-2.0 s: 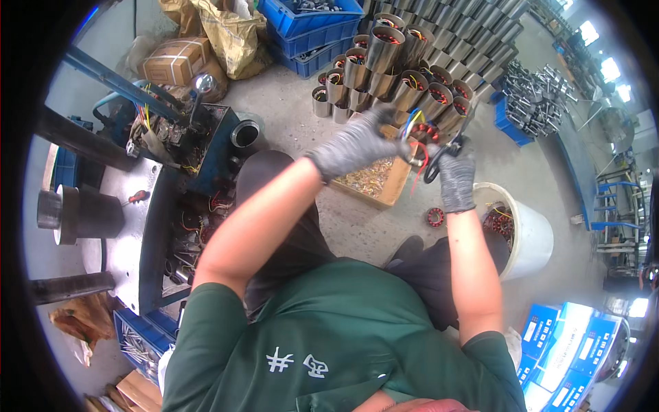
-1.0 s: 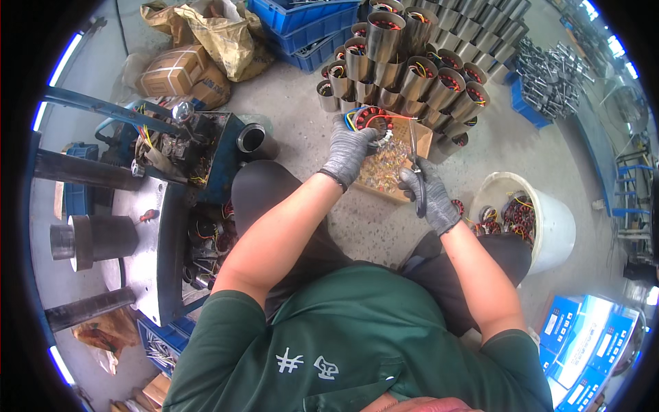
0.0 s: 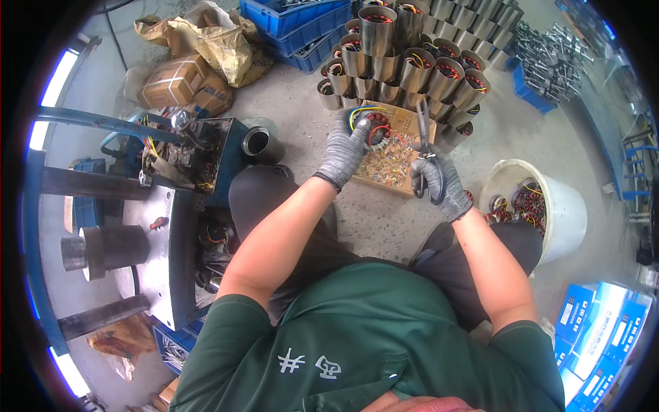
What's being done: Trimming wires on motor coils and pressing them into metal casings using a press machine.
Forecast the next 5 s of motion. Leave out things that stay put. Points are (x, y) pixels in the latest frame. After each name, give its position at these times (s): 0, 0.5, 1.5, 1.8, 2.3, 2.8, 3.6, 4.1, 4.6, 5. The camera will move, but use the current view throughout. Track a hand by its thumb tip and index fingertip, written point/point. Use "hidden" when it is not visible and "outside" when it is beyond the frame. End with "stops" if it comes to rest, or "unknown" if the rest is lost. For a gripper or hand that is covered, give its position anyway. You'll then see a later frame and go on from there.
black-handled scissors: (426, 154) (413, 163) (415, 158) (409, 173) (406, 182) (411, 161) (486, 134) (515, 119) (537, 149) (513, 148)
motor coil with colored wires: (374, 128) (386, 137) (387, 143) (374, 144) (368, 140) (383, 145) (223, 180) (251, 274) hidden hidden
left hand: (367, 120)/(361, 113) (376, 130)/(371, 114) (396, 142)/(390, 139) (378, 132)/(376, 131) (370, 132)/(368, 130) (392, 146)/(389, 143) (239, 185)/(204, 175) (249, 278)/(241, 261) (246, 282)/(234, 275) (237, 266)/(232, 265)
right hand: (415, 163)/(413, 149) (406, 166)/(401, 166) (410, 163)/(407, 164) (403, 176)/(400, 178) (395, 179)/(402, 169) (400, 162)/(401, 166) (481, 127)/(466, 122) (514, 117)/(495, 110) (541, 134)/(531, 129) (504, 173)/(497, 178)

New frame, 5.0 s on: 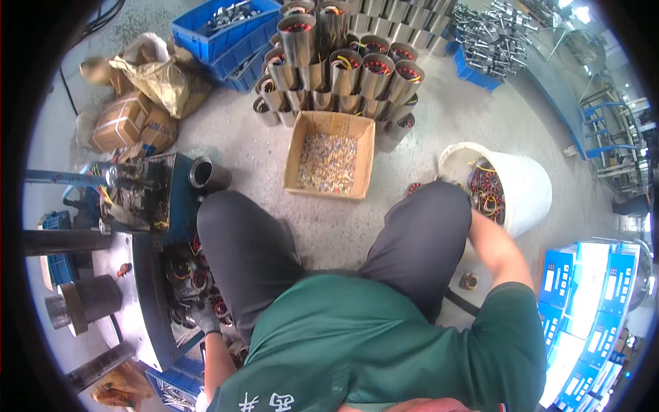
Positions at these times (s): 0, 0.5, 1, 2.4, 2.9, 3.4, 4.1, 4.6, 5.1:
black-handled scissors: (452, 133) (424, 138) (401, 143) (369, 139) (358, 148) (399, 113) (376, 102) (335, 87) (289, 89)
motor coil with colored wires: (415, 188) (401, 171) (384, 151) (337, 154) (342, 164) (345, 147) (326, 177) (330, 197) (334, 191)
left hand: (205, 300)/(200, 301) (176, 263)/(178, 264) (286, 97)/(285, 91) (332, 145)/(321, 135) (332, 162)/(324, 150) (327, 147)/(319, 137) (317, 171)/(315, 158) (325, 193)/(325, 183) (322, 203)/(328, 186)
right hand: (449, 158)/(442, 165) (407, 157)/(400, 163) (432, 149)/(430, 149) (344, 153)/(356, 137) (335, 158)/(349, 141) (374, 112)/(383, 107) (365, 99)/(370, 94) (325, 91)/(329, 90) (281, 95)/(287, 93)

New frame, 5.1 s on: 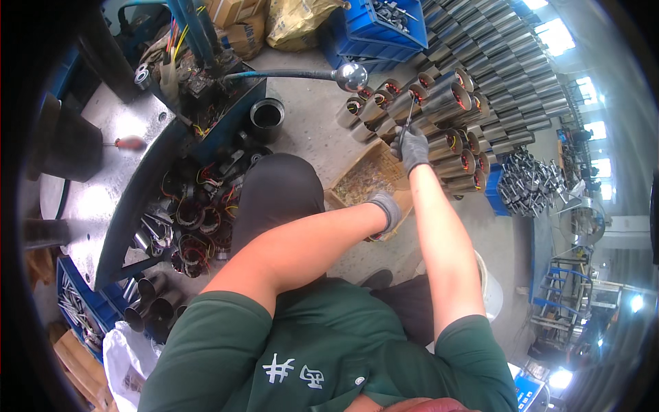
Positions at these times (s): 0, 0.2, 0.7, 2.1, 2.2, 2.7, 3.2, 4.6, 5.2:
black-handled scissors: (406, 128) (406, 138) (433, 208) (433, 222) (434, 222) (441, 216) (435, 216) (429, 219) (416, 218)
motor coil with colored wires: (379, 227) (376, 228) (400, 218) (404, 215) (407, 216) (409, 209) (404, 205) (392, 194) (392, 197)
left hand: (372, 231)/(382, 221) (371, 231)/(381, 219) (397, 217)/(403, 208) (418, 204)/(414, 199) (421, 209)/(421, 200) (417, 197)/(417, 192) (419, 188)/(418, 188) (411, 181)/(407, 184) (408, 184)/(405, 183)
right hand: (397, 126)/(400, 128) (400, 143)/(405, 141) (421, 208)/(424, 204) (424, 214)/(421, 211) (422, 216)/(422, 210) (427, 211)/(428, 207) (423, 208)/(432, 202) (428, 214)/(419, 211) (415, 214)/(403, 227)

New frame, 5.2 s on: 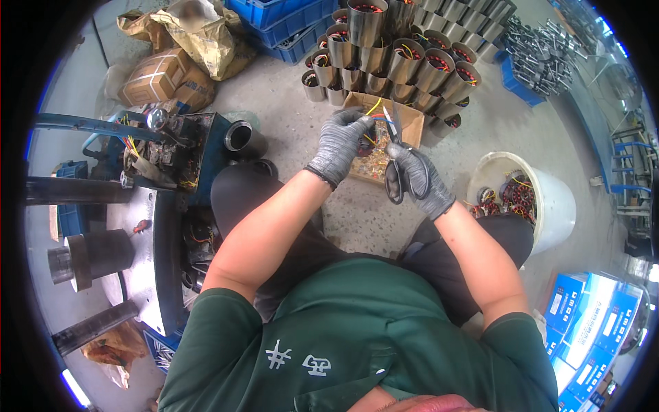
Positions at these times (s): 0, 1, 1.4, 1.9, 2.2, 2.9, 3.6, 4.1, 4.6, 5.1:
black-handled scissors: (398, 150) (398, 153) (399, 155) (405, 147) (423, 145) (431, 143) (448, 138) (516, 165) (453, 218) (458, 273)
motor coil with colored wires: (364, 141) (361, 139) (363, 141) (365, 150) (358, 148) (219, 255) hidden hidden hidden hidden
left hand: (370, 120)/(371, 120) (377, 129)/(371, 128) (379, 130)/(375, 127) (380, 136)/(379, 127) (374, 134)/(373, 128) (215, 257)/(202, 242) (224, 262)/(216, 258) (216, 257)/(213, 257) (220, 242)/(214, 241) (240, 231)/(238, 229)
right hand: (392, 147)/(390, 166) (392, 152)/(387, 165) (393, 153)/(396, 172) (404, 147)/(392, 155) (415, 140)/(414, 150) (429, 144)/(415, 136) (441, 147)/(448, 127) (515, 171)/(516, 166) (453, 227)/(458, 227) (445, 271)/(448, 271)

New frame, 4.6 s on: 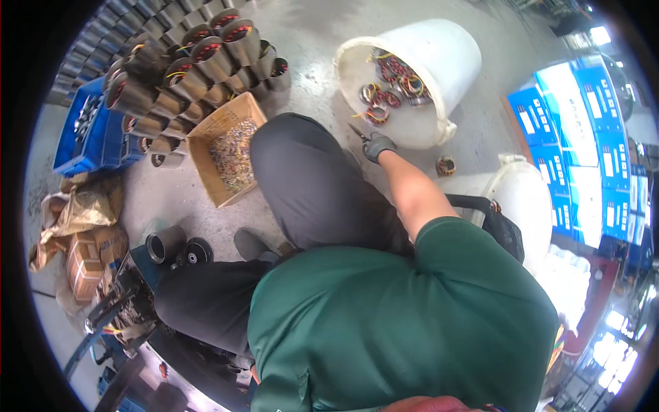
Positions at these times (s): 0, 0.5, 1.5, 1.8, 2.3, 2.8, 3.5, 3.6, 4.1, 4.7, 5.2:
black-handled scissors: (364, 137) (419, 172) (420, 160) hidden hidden hidden (271, 63) (254, 73) (243, 97) (241, 106) (241, 109)
motor coil with colored wires: (445, 166) (445, 166) hidden hidden hidden hidden (205, 105) (191, 119) (174, 145) (171, 153) (156, 166)
left hand: (218, 323)/(216, 325) (220, 303)/(220, 302) (212, 316)/(207, 313) (160, 328)/(147, 325) unknown
right hand: (370, 144)/(376, 140) (406, 180)/(409, 177) (413, 162)/(415, 165) (381, 121)/(385, 120) (370, 129)/(370, 122) (265, 11)/(264, 2) (240, 91)/(248, 74) (238, 96)/(246, 77) (228, 126)/(235, 99) (226, 135)/(228, 104) (228, 133)/(221, 103)

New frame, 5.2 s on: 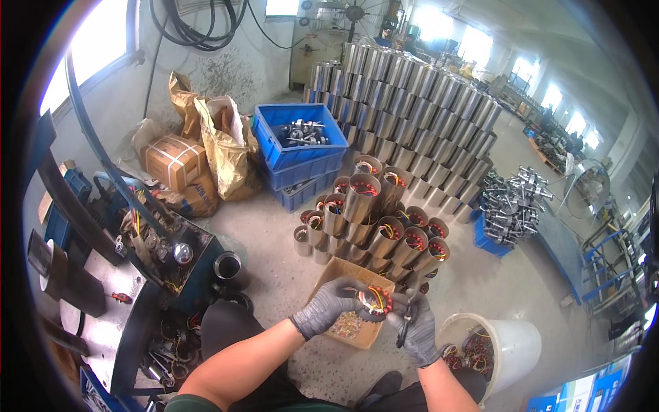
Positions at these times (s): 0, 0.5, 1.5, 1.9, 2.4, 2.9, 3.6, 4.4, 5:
black-handled scissors: (409, 312) (396, 312) (384, 310) (406, 311) (392, 311) (369, 320) (370, 318) (362, 322) (371, 322)
motor coil with colored wires: (374, 303) (372, 315) (368, 326) (380, 316) (332, 318) (338, 311) (342, 315) (338, 308) (337, 312)
left hand: (362, 306)/(366, 293) (361, 311)/(361, 292) (359, 315)/(360, 307) (364, 315)/(368, 310) (349, 293)/(352, 296) (342, 288)/(349, 292) (350, 297)/(353, 297) (348, 304)/(347, 296) (348, 308)/(349, 303)
right hand: (389, 315)/(402, 294) (378, 314)/(389, 302) (370, 314)/(378, 308) (391, 306)/(395, 304) (379, 309)/(380, 303) (357, 329)/(356, 311) (356, 325)/(356, 317) (354, 334)/(354, 325) (360, 326)/(360, 326)

